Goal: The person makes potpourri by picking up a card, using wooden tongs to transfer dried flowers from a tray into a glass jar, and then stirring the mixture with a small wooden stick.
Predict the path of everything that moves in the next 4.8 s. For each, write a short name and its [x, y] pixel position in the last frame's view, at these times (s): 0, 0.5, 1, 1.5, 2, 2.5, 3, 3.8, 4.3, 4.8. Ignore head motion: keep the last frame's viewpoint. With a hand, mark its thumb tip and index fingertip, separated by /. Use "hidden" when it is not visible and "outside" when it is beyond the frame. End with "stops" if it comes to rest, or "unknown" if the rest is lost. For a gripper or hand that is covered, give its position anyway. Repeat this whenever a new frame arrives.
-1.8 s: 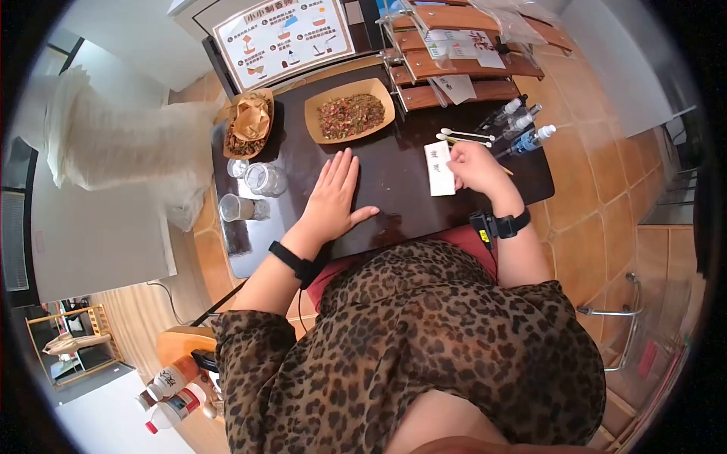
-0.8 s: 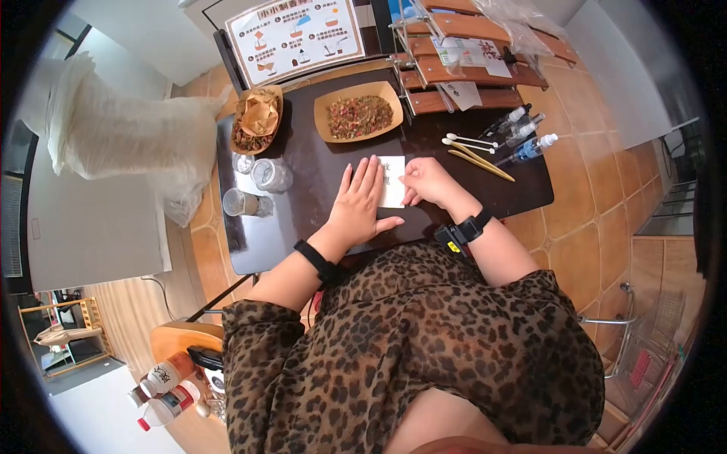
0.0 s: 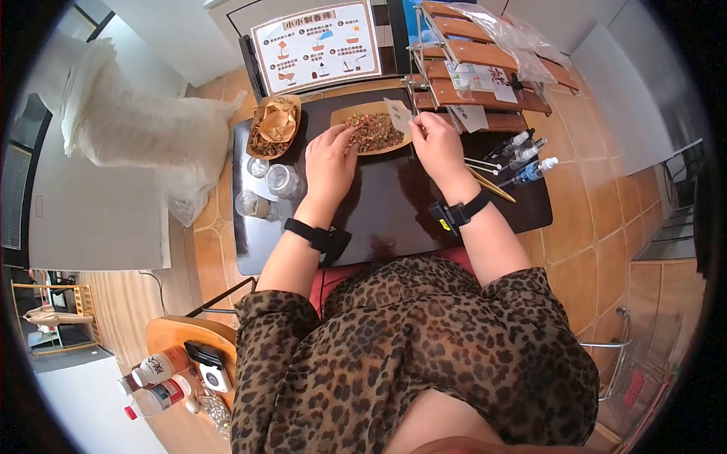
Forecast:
white paper label card: [399, 116] [412, 137] [482, 137] [475, 119] stops
paper tray of dried flowers: [371, 128] [371, 128] [371, 128] [371, 128] [371, 128] [371, 128] [371, 128] [371, 128] [371, 128] [376, 143]
open clear glass jar: [283, 180] [283, 180] [283, 180] [283, 180] [283, 180] [283, 180] [285, 179] [316, 167] [311, 166] [309, 166]
wooden tongs: [490, 185] [490, 185] [490, 185] [490, 185] [490, 185] [490, 185] [490, 185] [447, 163] [467, 171] [467, 171]
left hand: [355, 145]/[353, 134] [373, 165]/[370, 152] [377, 170]/[374, 157] [373, 176]/[369, 164] [370, 182]/[366, 169] [288, 187]/[271, 157] [293, 190]/[273, 161] [327, 177]/[300, 144] [327, 173]/[282, 150] unknown
right hand: [413, 124]/[416, 126] [424, 137]/[424, 139] [493, 140]/[488, 139] [484, 128]/[484, 112] [486, 122]/[493, 109] [482, 186]/[489, 171] [471, 186]/[476, 181] [456, 173]/[460, 166] [407, 153]/[418, 142] [408, 163]/[404, 159]

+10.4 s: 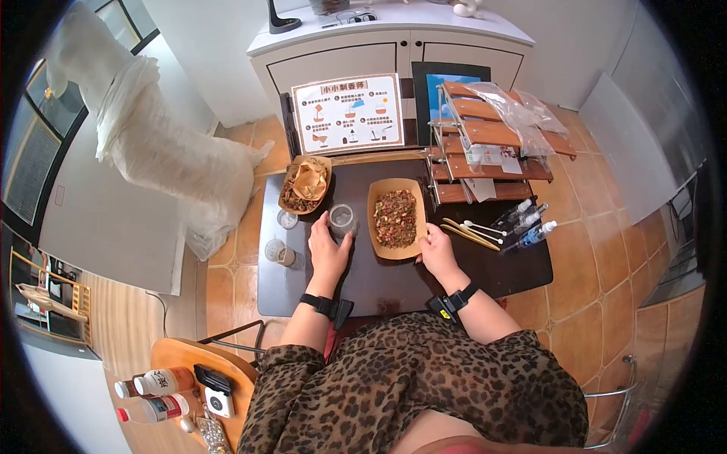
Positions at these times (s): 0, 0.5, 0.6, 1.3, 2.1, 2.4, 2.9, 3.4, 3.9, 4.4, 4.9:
paper tray of dried flowers: [396, 218] [393, 224] [394, 224] [394, 224] [393, 225] [397, 220] [402, 213] [394, 206] [387, 203] stops
open clear glass jar: [342, 219] [342, 219] [342, 218] [342, 219] [351, 222] [353, 224] [366, 234] [377, 242] [380, 243] [381, 243] [390, 245]
wooden tongs: [470, 234] [470, 234] [470, 234] [463, 233] [417, 226] [422, 217] [440, 201] [433, 204] [422, 199] stops
left hand: [349, 235]/[326, 213] [349, 235]/[327, 214] [349, 235]/[327, 213] [349, 236]/[328, 214] [358, 238]/[336, 212] [359, 239]/[339, 215] [369, 252]/[356, 222] [375, 259]/[367, 226] [378, 260]/[370, 228] [377, 260]/[371, 229] [386, 261]/[379, 230]
right hand: [418, 237]/[414, 227] [414, 235]/[415, 231] [424, 232]/[426, 226] [467, 241]/[474, 234] [414, 238]/[417, 227] [423, 229]/[422, 221] [436, 212]/[440, 206] [428, 214]/[436, 200] [421, 210]/[424, 191] [419, 204]/[422, 195] [415, 203]/[418, 192]

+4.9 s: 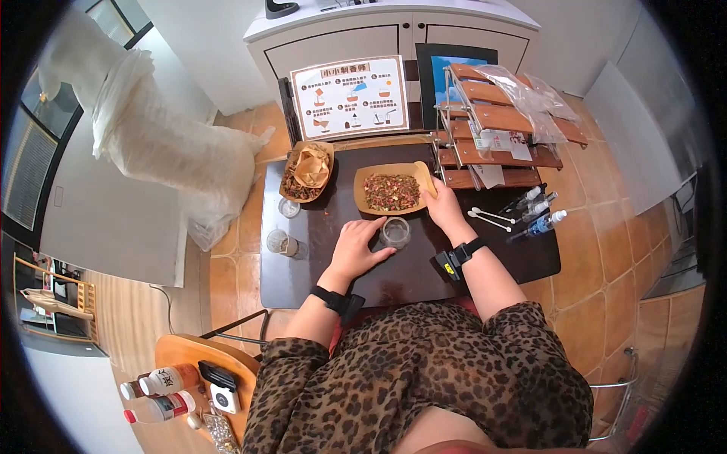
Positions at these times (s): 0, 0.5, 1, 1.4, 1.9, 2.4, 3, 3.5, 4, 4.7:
wooden tongs: [425, 180] [426, 181] [428, 181] [431, 181] [431, 190] [416, 202] [414, 202] [416, 218] [416, 228] [435, 207]
left hand: [391, 250]/[384, 218] [355, 210]/[352, 209] [358, 195]/[354, 182] [357, 197]/[353, 183] [359, 198]/[353, 183] [359, 201]/[351, 189] stops
right hand: [421, 190]/[424, 177] [422, 190]/[426, 181] [425, 192]/[425, 180] [428, 192]/[427, 180] [433, 194]/[436, 187] [417, 208]/[424, 202] [420, 205]/[426, 202] [424, 223]/[431, 221] [425, 236]/[432, 233] [436, 215]/[442, 208]

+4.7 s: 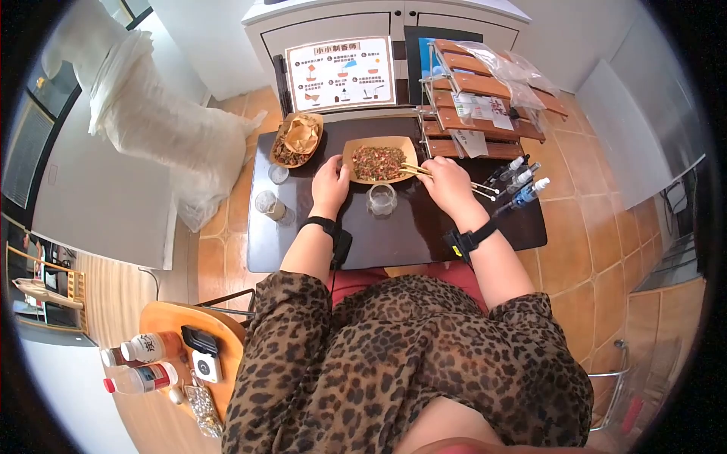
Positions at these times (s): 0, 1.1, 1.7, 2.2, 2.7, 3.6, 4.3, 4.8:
wooden tongs: [419, 170] [411, 160] [402, 187] [413, 166] [407, 166] [400, 189] [411, 169] [407, 166]
right hand: [421, 177]/[427, 171] [418, 164]/[422, 163] [409, 194]/[411, 188] [419, 170]/[423, 168] [415, 167]/[417, 167] [408, 193]/[410, 188] [415, 173]/[420, 168] [412, 170]/[417, 168]

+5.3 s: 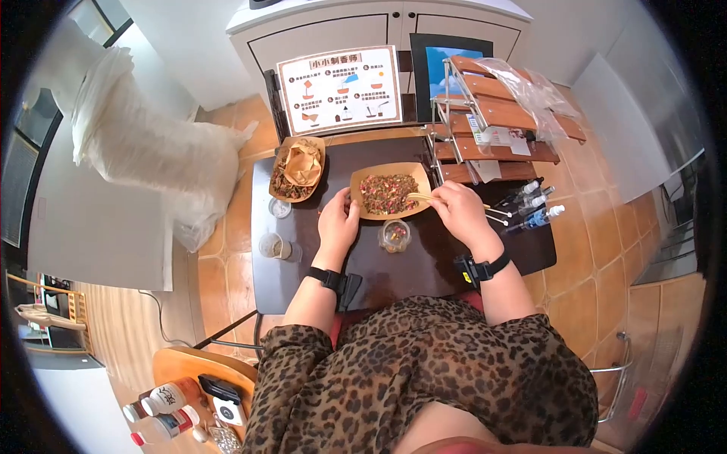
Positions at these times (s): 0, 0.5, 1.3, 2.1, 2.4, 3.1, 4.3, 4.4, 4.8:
wooden tongs: [425, 197] [425, 213] [422, 197] [418, 218] [434, 198] [419, 200] [422, 210] [424, 198] [407, 190]
right hand: [432, 202]/[436, 200] [431, 219]/[437, 215] [428, 200]/[433, 199] [424, 224]/[427, 216] [437, 204]/[440, 198] [422, 204]/[427, 200] [424, 219]/[428, 210] [427, 206]/[431, 198] [411, 193]/[418, 193]

